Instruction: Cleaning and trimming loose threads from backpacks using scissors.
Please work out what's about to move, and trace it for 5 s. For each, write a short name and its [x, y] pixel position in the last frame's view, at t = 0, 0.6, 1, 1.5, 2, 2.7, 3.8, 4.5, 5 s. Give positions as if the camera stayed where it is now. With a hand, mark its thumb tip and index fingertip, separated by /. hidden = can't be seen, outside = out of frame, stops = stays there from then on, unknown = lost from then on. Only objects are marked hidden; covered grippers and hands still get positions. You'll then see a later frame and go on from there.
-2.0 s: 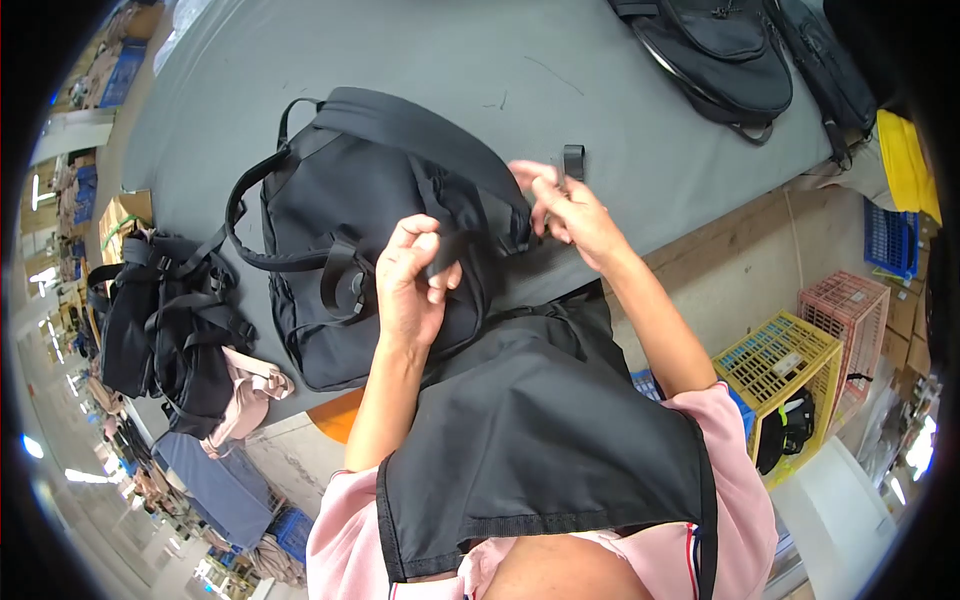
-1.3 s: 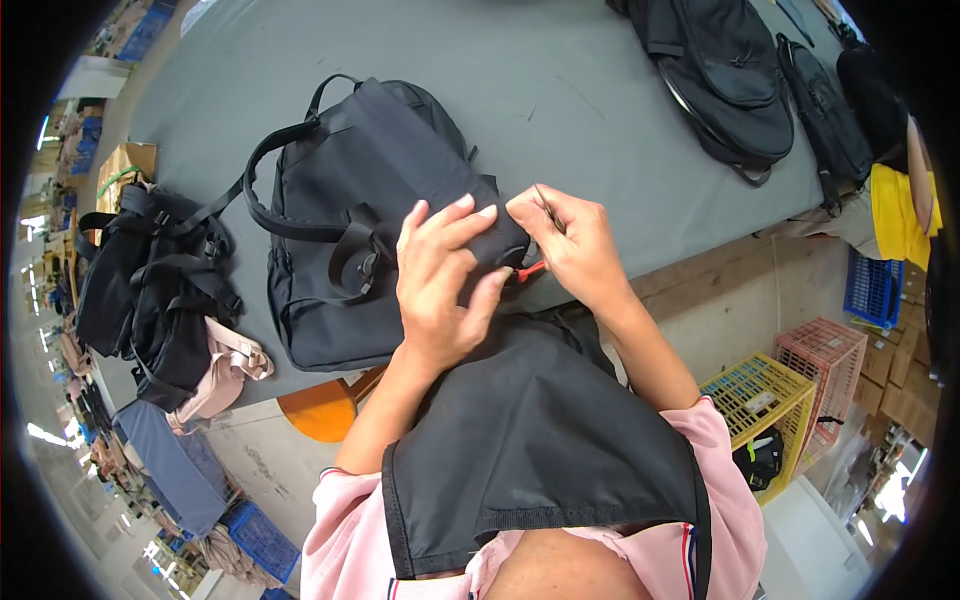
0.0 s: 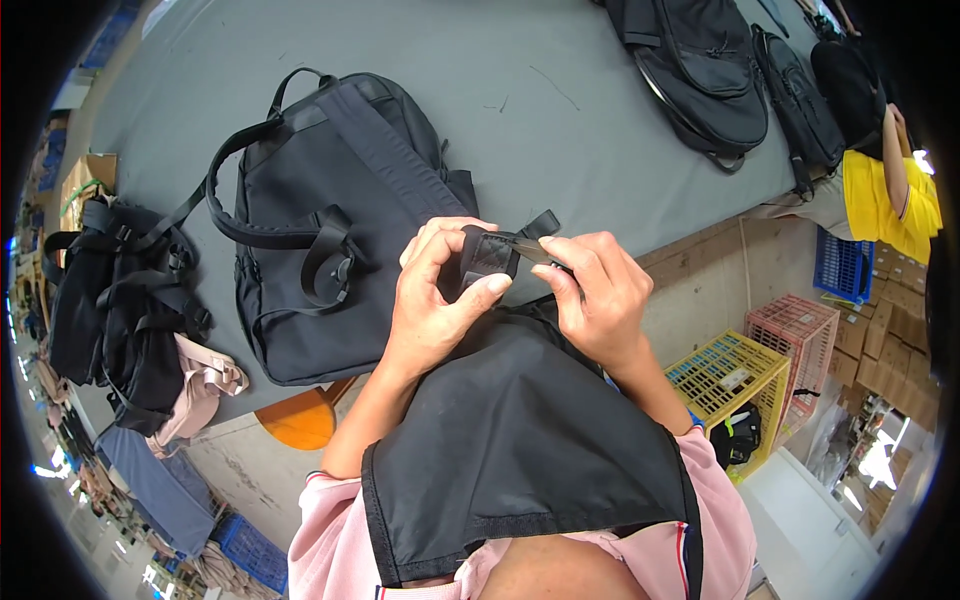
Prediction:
thread snips with orange cord: [535, 252] [551, 258] [540, 262] [544, 260] [538, 259] [591, 236] [480, 201] [512, 267] [511, 270]
left hand: [506, 283]/[484, 255] [517, 279]/[479, 255] [516, 274]/[482, 252] [513, 271]/[488, 244] [513, 275]/[487, 248] [498, 294]/[457, 290] [505, 314]/[489, 291] [423, 240]/[440, 252] [431, 238]/[448, 251]
right hand: [542, 264]/[552, 241] [539, 269]/[554, 241] [519, 268]/[534, 236] [537, 269]/[546, 241] [528, 267]/[540, 239] [561, 247]/[562, 227] [467, 218]/[456, 215] [514, 275]/[513, 248] [516, 277]/[514, 255]

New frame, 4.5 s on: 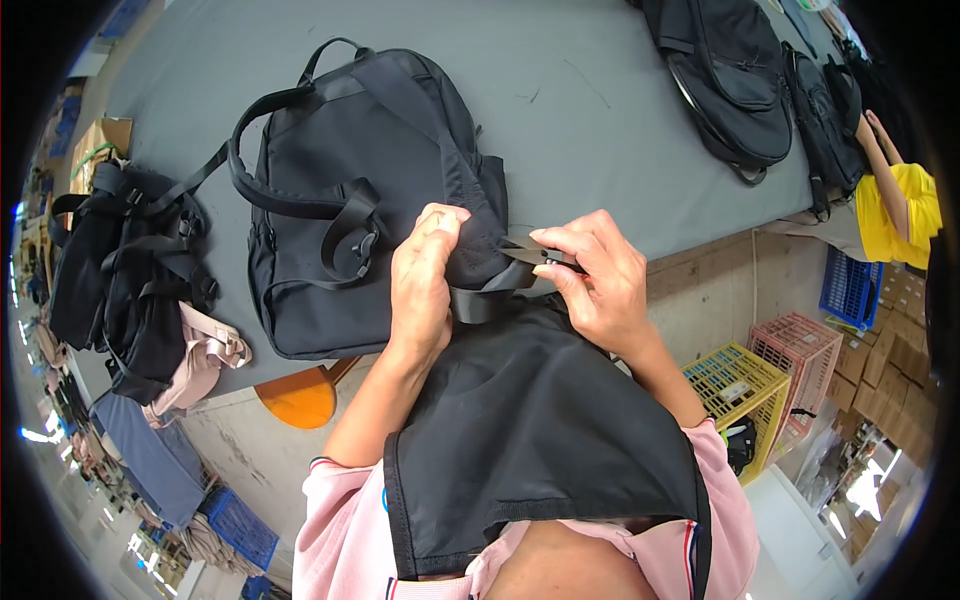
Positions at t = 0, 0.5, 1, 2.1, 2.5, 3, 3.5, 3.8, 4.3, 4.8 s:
black backpack: [369, 206] [369, 205] [369, 206] [380, 196] [392, 196] [396, 189] [384, 192] stops
thread snips with orange cord: [543, 255] [542, 258] [539, 259] [567, 234] [537, 255] [570, 275] [604, 232] [571, 226] [615, 204] [547, 288]
left hand: [454, 220]/[470, 233] [462, 219]/[478, 234] [464, 219]/[480, 234] [471, 269]/[444, 248] [415, 248]/[391, 227] [550, 246]/[561, 220] [523, 202]/[551, 209] [522, 211]/[545, 222] [534, 220]/[554, 222] [532, 226]/[547, 188]
right hand: [544, 264]/[547, 236] [545, 266]/[547, 243] [545, 267]/[546, 242] [552, 220]/[512, 231] [521, 274]/[496, 246] [534, 268]/[543, 222] [581, 236]/[601, 207] [570, 236]/[581, 211] [592, 214]/[602, 191] [552, 266]/[536, 241]

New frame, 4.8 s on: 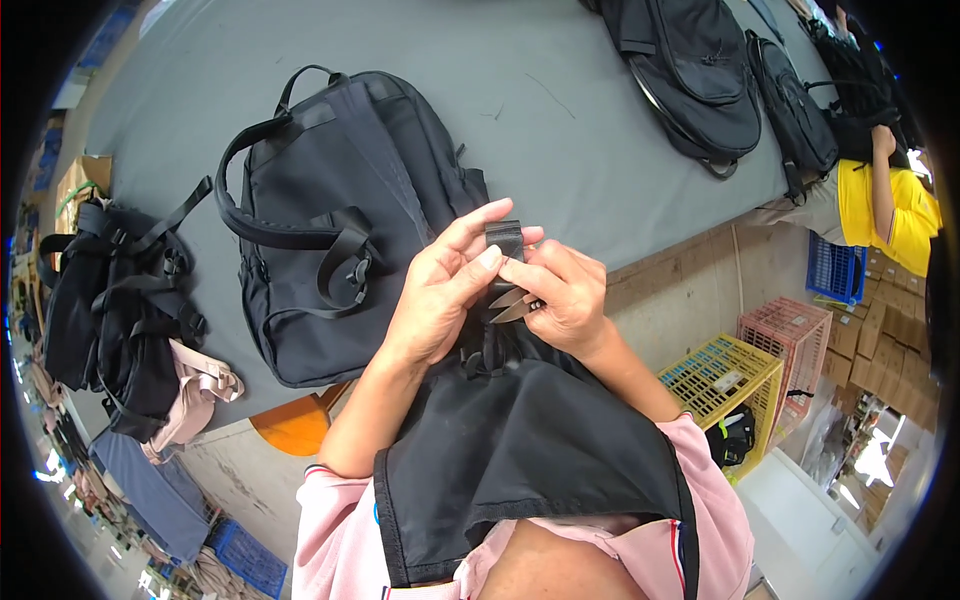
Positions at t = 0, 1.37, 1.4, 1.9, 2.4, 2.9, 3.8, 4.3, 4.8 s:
black backpack: [353, 228] [362, 225] [362, 225] [356, 228] [358, 229] [342, 244] [365, 230] [372, 126] [783, 76]
thread snips with orange cord: [518, 304] [557, 262] [556, 262] [569, 266] [541, 280] [631, 101] [479, 198] hidden hidden
left hand: [496, 248]/[510, 207] [499, 241]/[515, 236] [499, 241]/[515, 236] [508, 255]/[518, 235] [282, 220]/[247, 221] [178, 288]/[170, 242] [252, 243]/[240, 225] [252, 232]/[246, 200] [666, 61]/[608, 40]
right hand: [522, 282]/[502, 261] [551, 270]/[562, 246] [551, 270]/[562, 246] [560, 266]/[566, 246] [509, 275]/[509, 252] [622, 93]/[556, 96] [453, 223]/[462, 186] [540, 174]/[554, 151] [845, 167]/[848, 150]

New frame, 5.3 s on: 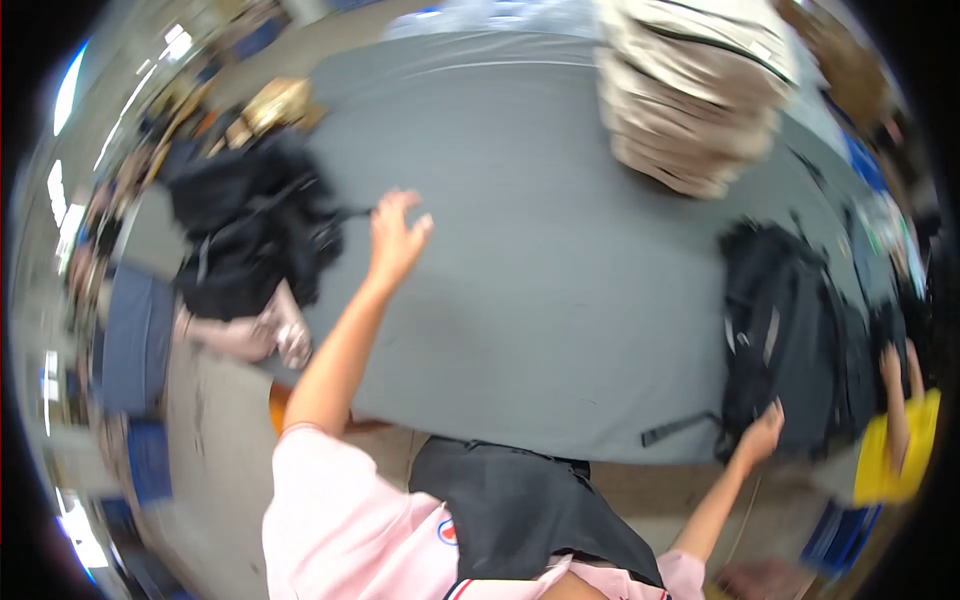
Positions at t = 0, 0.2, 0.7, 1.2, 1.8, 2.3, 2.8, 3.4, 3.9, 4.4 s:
black backpack: [240, 187] [240, 187] [223, 193] [262, 186] [552, 330] [560, 342] [575, 315] [550, 309] [564, 324] [551, 324]
thread snips with orange cord: hidden hidden [762, 338] [641, 311] [652, 262] [645, 260] [686, 232] [717, 265] [740, 321] [720, 295]
left hand: [427, 225]/[415, 202] [263, 226]/[227, 200] [231, 185]/[227, 153] [316, 163]/[306, 158] [554, 406]/[550, 404] [541, 230]/[556, 218] [541, 192]/[559, 174] [509, 198]/[522, 189] [500, 207]/[498, 224] [447, 180]/[512, 206]
right hand: [776, 409]/[780, 403] [794, 405]/[798, 398] [735, 334]/[729, 328] [623, 298]/[612, 294] [640, 267]/[642, 257] [646, 266]/[649, 259] [679, 238]/[678, 220] [669, 290]/[676, 284] [694, 313]/[706, 337] [694, 287]/[680, 303]

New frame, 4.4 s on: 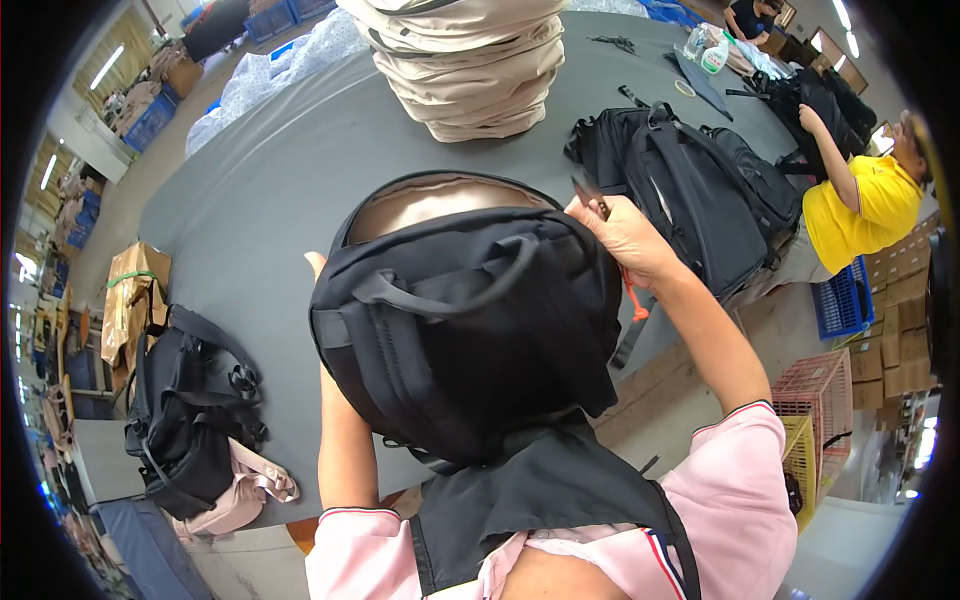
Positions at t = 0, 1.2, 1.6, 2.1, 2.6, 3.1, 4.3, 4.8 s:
black backpack: [465, 318] [455, 291] [449, 251] [462, 317] stops
thread snips with orange cord: [593, 201] [557, 154] [539, 65] [513, 184] [456, 196] [464, 209] [456, 209] [467, 208]
left hand: [303, 253]/[369, 241] [448, 137]/[437, 173] [422, 71]/[423, 96] [378, 219]/[394, 240] [395, 190]/[398, 194] [428, 209]/[437, 201] [427, 210]/[433, 203] [416, 210]/[422, 201]
right hand: [566, 209]/[562, 229] [535, 150]/[526, 205] [521, 66]/[509, 97] [493, 185]/[500, 192] [448, 210]/[451, 206] [458, 211]/[466, 202] stops

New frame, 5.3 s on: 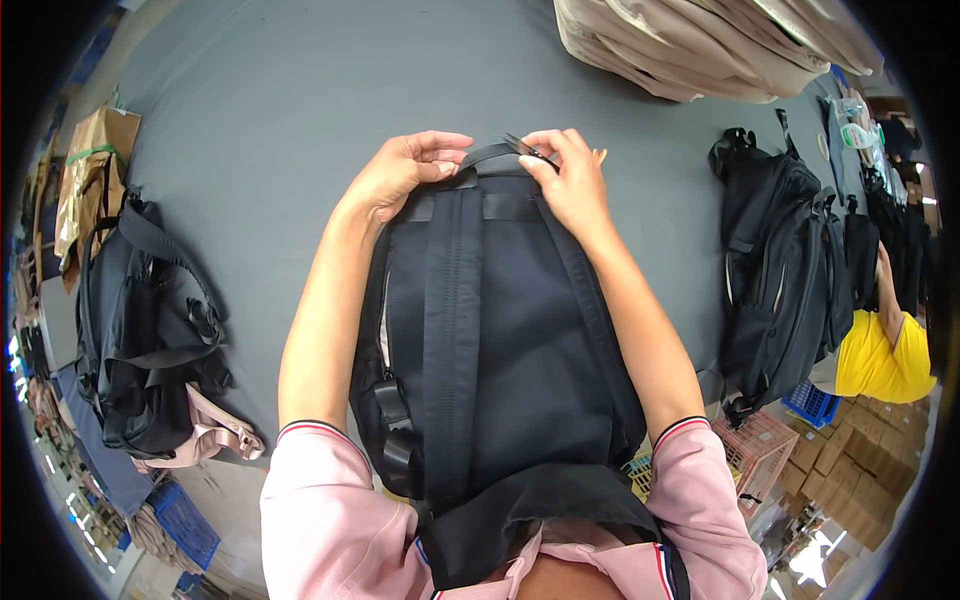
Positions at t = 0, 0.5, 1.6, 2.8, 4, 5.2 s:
thread snips with orange cord: [531, 151] [498, 171] [536, 131] [509, 165] [575, 150] [552, 165]
left hand: [449, 170]/[465, 147] [459, 172]/[472, 149] [490, 170]/[469, 157] [480, 175]/[483, 171] [477, 178]/[481, 170] [511, 140]/[512, 151]
right hand: [523, 160]/[527, 145] [504, 184]/[509, 167] [515, 152]/[522, 135] [527, 172]/[518, 154] [547, 155]/[556, 132] [547, 173]/[552, 156]

